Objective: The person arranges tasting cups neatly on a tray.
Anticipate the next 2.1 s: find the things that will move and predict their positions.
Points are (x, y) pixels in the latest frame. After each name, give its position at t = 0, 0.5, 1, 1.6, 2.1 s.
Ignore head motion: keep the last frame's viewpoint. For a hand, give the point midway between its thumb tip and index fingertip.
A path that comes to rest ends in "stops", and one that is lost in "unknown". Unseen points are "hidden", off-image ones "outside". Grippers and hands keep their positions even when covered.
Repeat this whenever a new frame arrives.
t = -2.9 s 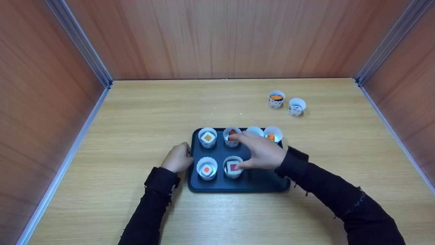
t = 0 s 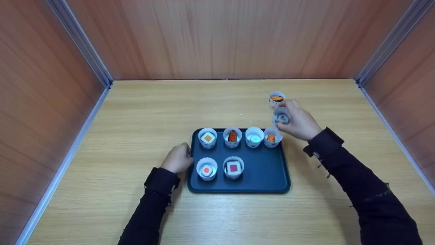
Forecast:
white paper cup with round swirl sushi: (282, 118) (264, 150) (258, 168) stops
right hand: (275, 114) (256, 149) (249, 169) (248, 170) (253, 150)

